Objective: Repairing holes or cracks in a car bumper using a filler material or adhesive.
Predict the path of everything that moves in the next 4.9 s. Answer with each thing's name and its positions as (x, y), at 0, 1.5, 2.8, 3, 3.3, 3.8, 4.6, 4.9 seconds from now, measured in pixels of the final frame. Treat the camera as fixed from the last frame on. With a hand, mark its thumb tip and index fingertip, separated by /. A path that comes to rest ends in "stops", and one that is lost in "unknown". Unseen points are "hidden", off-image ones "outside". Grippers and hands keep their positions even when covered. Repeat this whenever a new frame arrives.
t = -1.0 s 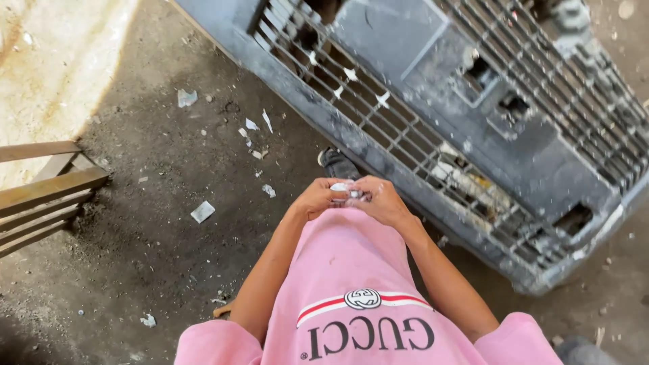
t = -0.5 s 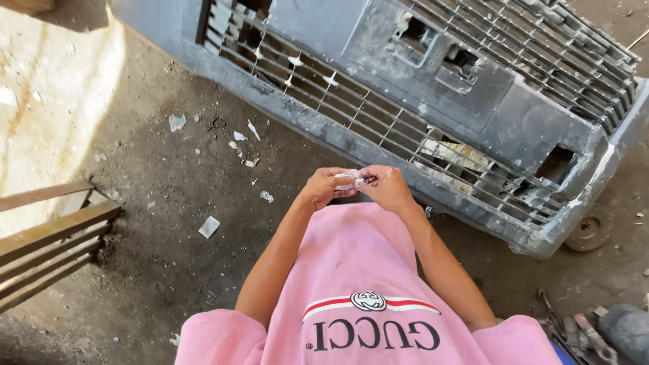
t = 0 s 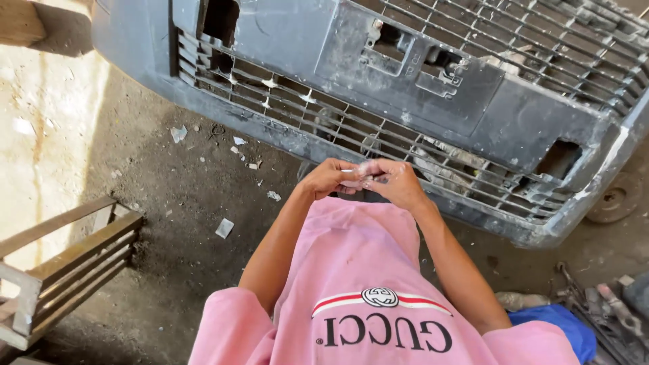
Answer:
white filler lump: (351, 171) (322, 151) (311, 141) (311, 139) (330, 136) (332, 138) (336, 145) hidden
small white filler piece: hidden hidden (347, 144) (351, 133) (348, 119) stops
left hand: (359, 176)/(366, 171) (334, 156)/(338, 156) (321, 150)/(327, 140) (318, 145)/(326, 128) (333, 146)/(340, 114) (335, 148)/(343, 118) (335, 149)/(342, 115) (336, 154)/(344, 120)
right hand: (365, 181)/(363, 169) (336, 159)/(337, 147) (343, 152)/(344, 144) (351, 139)/(351, 129) (345, 122)/(347, 116) (347, 130)/(348, 116) (343, 141)/(353, 117) (342, 147)/(352, 117)

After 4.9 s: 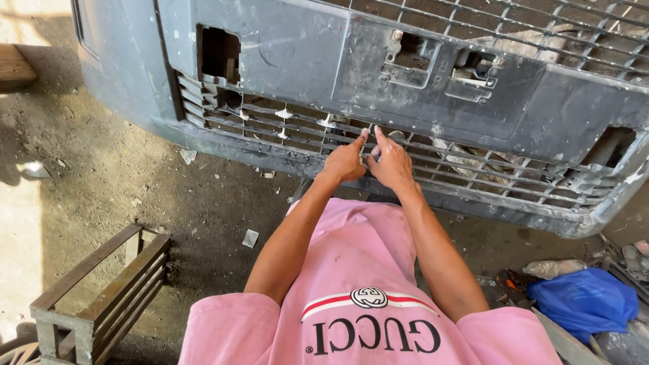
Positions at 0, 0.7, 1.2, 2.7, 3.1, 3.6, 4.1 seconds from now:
right hand: (368, 160)/(374, 127) (370, 164)/(376, 128) (374, 164)/(373, 128) (369, 167)/(372, 128) (367, 170)/(374, 126) (382, 164)/(370, 131) (368, 175)/(373, 130)

